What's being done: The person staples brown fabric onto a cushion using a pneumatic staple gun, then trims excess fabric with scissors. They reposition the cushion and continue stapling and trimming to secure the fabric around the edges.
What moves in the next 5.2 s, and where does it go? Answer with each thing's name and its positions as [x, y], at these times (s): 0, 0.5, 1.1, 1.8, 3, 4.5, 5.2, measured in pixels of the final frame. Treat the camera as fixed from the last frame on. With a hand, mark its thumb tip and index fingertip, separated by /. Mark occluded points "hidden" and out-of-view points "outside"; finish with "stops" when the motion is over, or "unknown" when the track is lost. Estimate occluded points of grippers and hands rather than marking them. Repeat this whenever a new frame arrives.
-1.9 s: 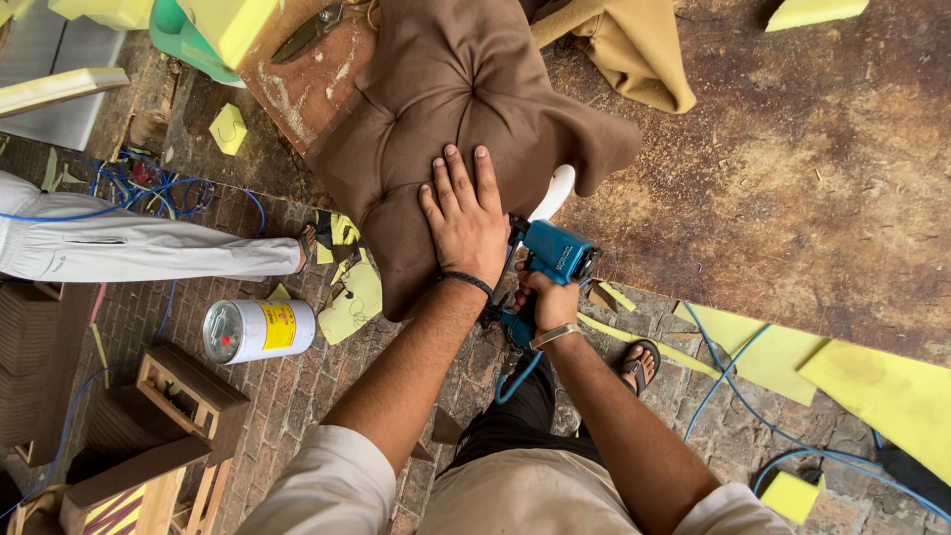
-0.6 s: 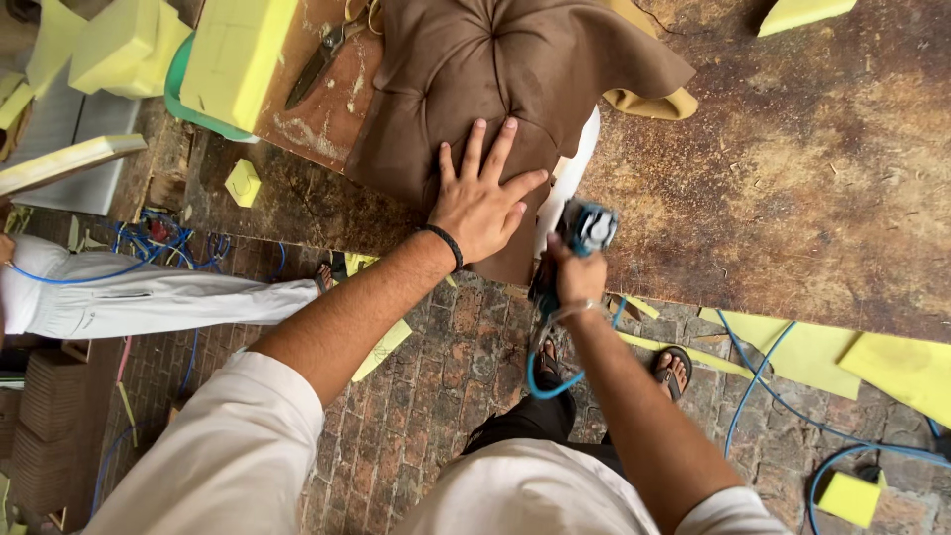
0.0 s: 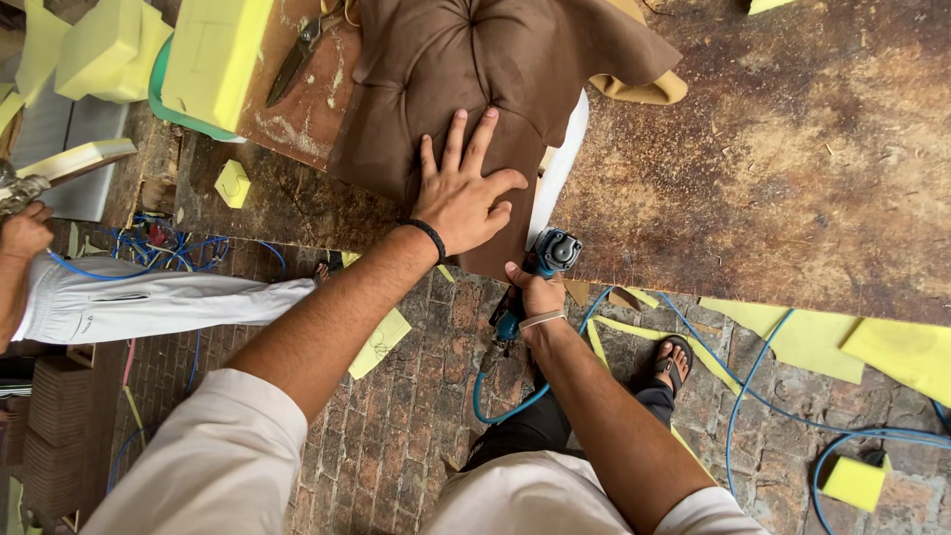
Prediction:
blue pneumatic staple gun: [542, 267] [538, 257] [546, 257] [569, 220] [577, 203] [477, 308] [464, 290]
brown tufted cushion fabric: [464, 86] [455, 90] [459, 86] [459, 88] [441, 73] [441, 103] [442, 102]
left hand: [503, 206]/[515, 189] [504, 190]/[515, 159] [495, 199]/[521, 162] [475, 196]/[488, 140] [470, 226]/[476, 147] [449, 253]/[492, 230] [442, 235]/[495, 221]
right hand: [507, 261]/[527, 258] [506, 256]/[517, 254] [534, 277]/[522, 270] [552, 232]/[539, 222] [563, 213]/[549, 207] [452, 307]/[467, 308] [450, 302]/[461, 302]

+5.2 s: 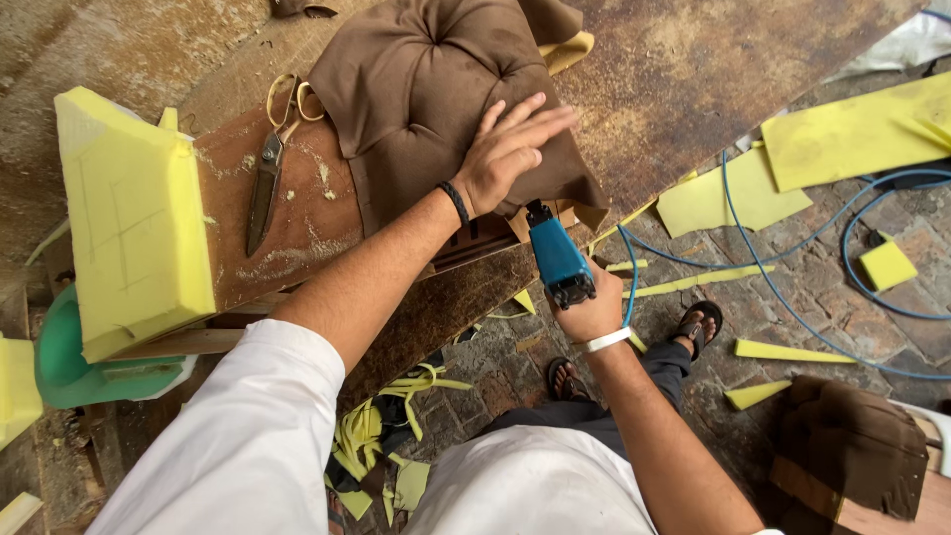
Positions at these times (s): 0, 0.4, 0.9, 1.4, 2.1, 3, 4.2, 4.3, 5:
blue pneumatic staple gun: [559, 259] [600, 281] [601, 258] [571, 243] [561, 246] [604, 257] [576, 259] [573, 259] [730, 404]
brown tufted cushion fabric: [443, 111] [431, 103] [423, 97] [414, 98] [428, 99] [436, 116] [439, 118] [443, 112] [423, 123]
left hand: [538, 156]/[573, 114] [556, 193]/[558, 166] [520, 203]/[529, 197] [504, 202]/[515, 193] [479, 157]/[495, 164] [537, 248]/[522, 231] [532, 217]/[521, 227] [528, 231]/[517, 243] [505, 145]/[501, 148]
right hand: [553, 284]/[561, 279] [574, 309]/[581, 301] [572, 286]/[578, 252] [542, 276]/[543, 248] [533, 274]/[539, 255] [573, 287]/[577, 264] [547, 287]/[549, 265] [541, 289]/[541, 269] [718, 442]/[731, 433]

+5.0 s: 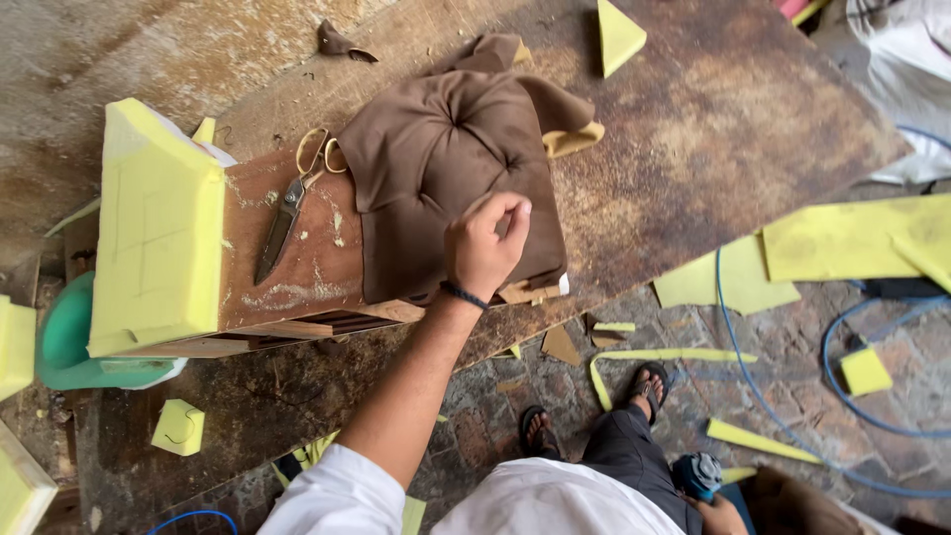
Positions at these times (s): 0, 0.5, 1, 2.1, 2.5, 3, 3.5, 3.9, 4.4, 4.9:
blue pneumatic staple gun: [698, 477] [763, 341] [619, 156] [593, 151] stops
brown tufted cushion fabric: [453, 175] [482, 149] [441, 274] [420, 331] [423, 312] [438, 302] [437, 332] [427, 332] [426, 323] [433, 320]
wooden furniture frame with yellow foam: [294, 245] [335, 188] [330, 225] [320, 252] stops
left hand: [523, 207]/[520, 208] [580, 155]/[577, 121] [521, 356]/[492, 286] [449, 329]/[444, 317] [457, 300]/[454, 296] [444, 289]/[439, 283] [513, 264]/[491, 264] [489, 260]/[489, 271] [471, 315]/[447, 302] [467, 295]/[466, 296]
right hand: [683, 513]/[696, 506] [747, 373]/[757, 366] [642, 187]/[623, 155] [515, 248]/[484, 266] [492, 220]/[470, 239] [520, 215]/[513, 234] [523, 245]/[522, 262] [512, 244]/[503, 272] [483, 240]/[467, 272] [506, 264]/[481, 267]

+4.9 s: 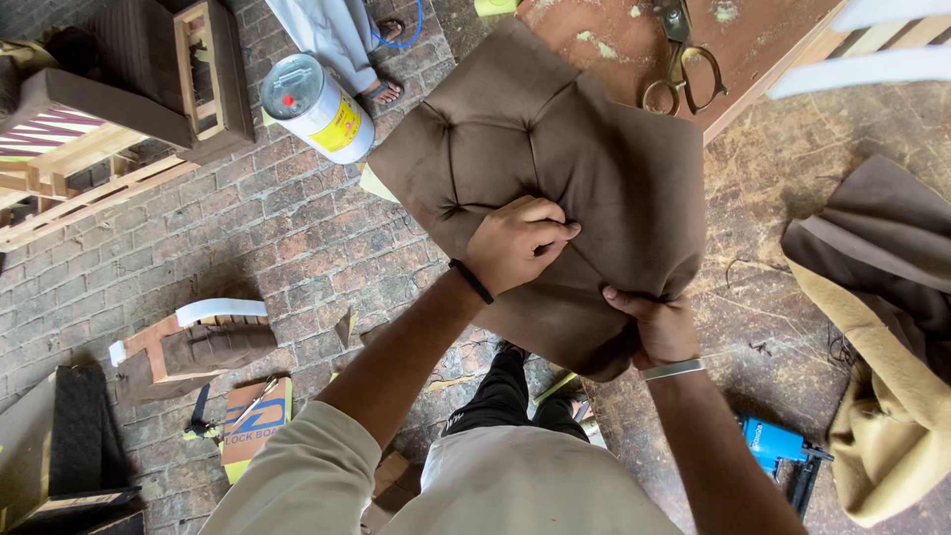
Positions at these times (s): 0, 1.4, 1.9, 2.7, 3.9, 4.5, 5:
blue pneumatic staple gun: [779, 452] [779, 452] [779, 452] [779, 452] [779, 452] [669, 335] [627, 319]
brown tufted cushion fabric: [550, 193] [560, 185] [544, 166] [541, 163] [565, 179] [566, 173] [570, 167]
left hand: [569, 234]/[566, 233] [597, 258]/[605, 260] [601, 256]/[591, 157] [590, 248]/[611, 179] [592, 246]/[623, 184] [588, 246]/[623, 182] [591, 233]/[626, 183]
right hand: [605, 289]/[620, 260] [632, 286]/[634, 253] [590, 260]/[605, 248] [574, 258]/[576, 252] [705, 464]/[741, 454] [631, 356]/[638, 340] [593, 330]/[589, 313]

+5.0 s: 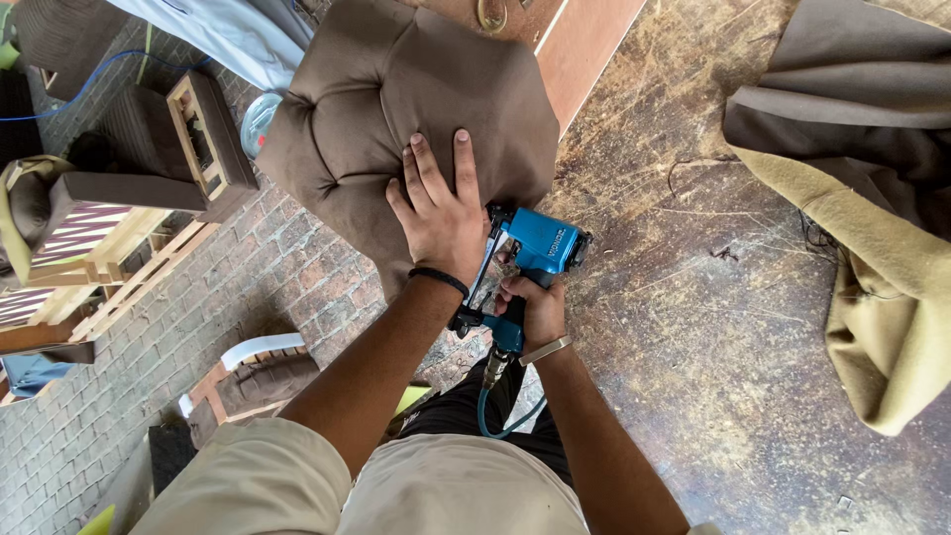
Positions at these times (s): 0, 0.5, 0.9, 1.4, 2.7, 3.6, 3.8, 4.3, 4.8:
blue pneumatic staple gun: [526, 265] [579, 254] [631, 216] [582, 218] [560, 42] [426, 31] [389, 7] outside outside
brown tufted cushion fabric: [409, 134] [408, 137] [388, 123] [382, 109] [381, 123] [380, 145] [383, 143] stops
left hand: [472, 189]/[460, 131] [492, 216]/[441, 134] [469, 121]/[420, 67] [484, 94]/[442, 44] [510, 88]/[457, 29] [458, 116]/[450, 69] [456, 110]/[452, 64] [453, 103]/[447, 61] [456, 102]/[451, 60]
right hand: [509, 283]/[506, 266] [559, 281]/[575, 269] [612, 258]/[652, 202] [505, 18]/[545, 24] [586, 101]/[610, 103] [501, 81]/[522, 79] [485, 43]/[504, 48] [419, 26]/[434, 20] [410, 22]/[439, 24]

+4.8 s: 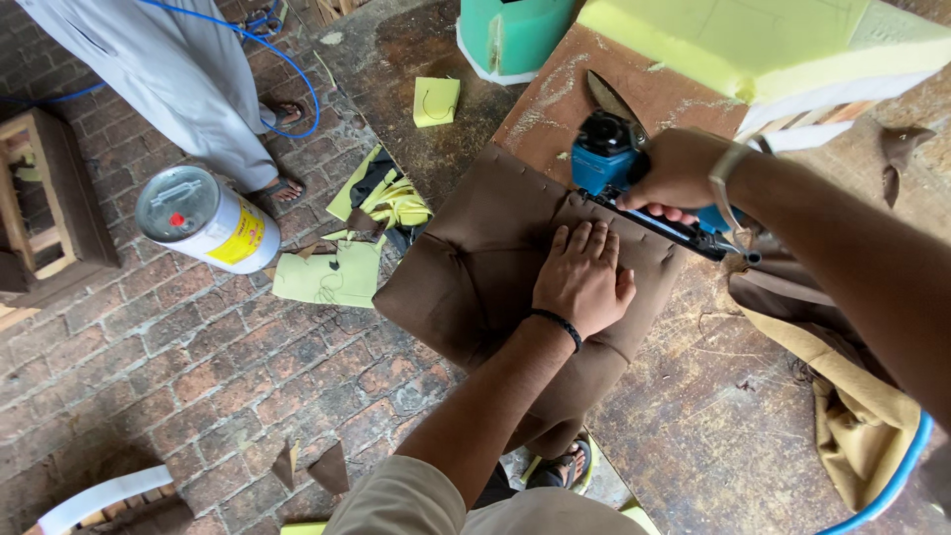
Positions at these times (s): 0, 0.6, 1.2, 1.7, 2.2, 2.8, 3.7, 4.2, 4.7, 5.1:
blue pneumatic staple gun: [632, 175] [741, 359] [800, 369] [800, 369] [778, 368] [751, 332] [701, 405] [755, 387] [839, 329] [751, 365]
brown tufted cushion fabric: [520, 282] [516, 261] [503, 269] [536, 275] [540, 286] [541, 281] [548, 282] [571, 286] [572, 276] [562, 275]
left hand: [627, 272]/[608, 232] [639, 285]/[628, 232] [625, 294]/[646, 260] [619, 288]/[635, 257] [615, 290]/[632, 257] [614, 290]/[638, 250] [615, 295]/[646, 250] [617, 262]/[637, 223] [619, 257]/[633, 220] [615, 252]/[631, 219]
right hand: [618, 210]/[638, 215] [688, 374]/[720, 339] [632, 245]/[606, 250] [672, 307]/[685, 312] [685, 382]/[701, 369] [642, 317]/[631, 320] [604, 395]/[591, 394] [638, 366]/[622, 364] [686, 306]/[674, 308] [660, 368]/[694, 352]

